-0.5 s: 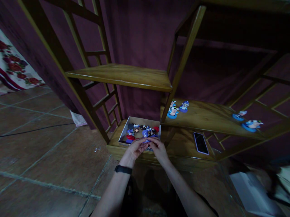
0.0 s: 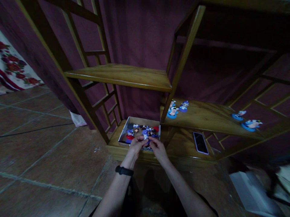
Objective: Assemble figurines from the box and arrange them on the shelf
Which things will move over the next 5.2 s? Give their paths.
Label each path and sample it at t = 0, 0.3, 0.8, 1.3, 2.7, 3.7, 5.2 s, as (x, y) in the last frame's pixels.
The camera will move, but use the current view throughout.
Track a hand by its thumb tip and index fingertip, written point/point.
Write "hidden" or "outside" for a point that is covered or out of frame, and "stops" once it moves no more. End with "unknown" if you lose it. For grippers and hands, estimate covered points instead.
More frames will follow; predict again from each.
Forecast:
white and purple figurine on a round purple base: (146, 138) (147, 138) (147, 139) (149, 141) (173, 192) (170, 188) (172, 191)
left hand: (149, 140)/(147, 138) (146, 139)/(146, 138) (146, 139)/(145, 139) (147, 142)/(146, 141) (170, 193)/(170, 190) (168, 190)/(166, 184) (168, 187)/(168, 183)
right hand: (151, 143)/(148, 137) (151, 142)/(150, 136) (151, 142)/(149, 138) (154, 145)/(152, 140) (180, 200)/(177, 191) (178, 194)/(176, 188) (180, 188)/(175, 197)

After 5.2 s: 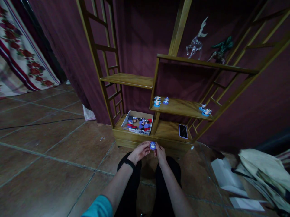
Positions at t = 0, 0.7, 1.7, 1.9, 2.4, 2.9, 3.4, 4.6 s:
right hand: (157, 143)/(154, 149) (156, 144)/(154, 144) stops

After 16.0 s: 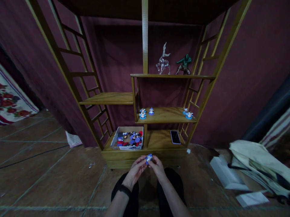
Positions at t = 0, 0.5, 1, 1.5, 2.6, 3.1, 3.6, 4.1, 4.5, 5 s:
white and purple figurine on a round purple base: (149, 159) (150, 157) (170, 115) (159, 110) stops
left hand: (146, 161)/(146, 157) (146, 159)/(146, 156) (143, 158)/(144, 155) (143, 157)/(144, 155) (143, 158)/(144, 157) (138, 148)/(138, 146) (115, 139)/(113, 137) (106, 136)/(104, 135) (107, 135)/(105, 134) (109, 134)/(107, 133)
right hand: (149, 161)/(149, 157) (150, 159)/(150, 155) (168, 116)/(169, 114) (159, 112)/(159, 110) (160, 113)/(159, 111) (161, 111)/(162, 108) (134, 139)/(131, 139) (132, 136)/(131, 133) (130, 139)/(129, 135) (126, 137)/(127, 135)

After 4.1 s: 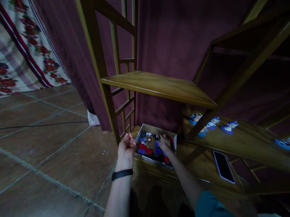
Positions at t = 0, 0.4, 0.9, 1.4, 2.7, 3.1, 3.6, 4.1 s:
small white and purple figure: hidden (155, 140) (153, 140) (159, 140) (144, 133) (150, 136) (163, 142) (165, 145)
round purple base disc: hidden hidden hidden hidden (155, 144) (165, 151) stops
left hand: (130, 138)/(128, 134) (132, 136)/(129, 133) (134, 135)/(133, 133) (152, 138)/(151, 135) (145, 137)/(144, 135) (152, 139)/(149, 136) (166, 147)/(163, 143) (167, 150)/(163, 145)
right hand: (160, 141)/(159, 136) (157, 145)/(156, 138) (153, 141)/(153, 138) (159, 140)/(157, 142) (154, 146)/(154, 141) (167, 151)/(165, 151) (168, 150)/(166, 149) (167, 151)/(167, 147)

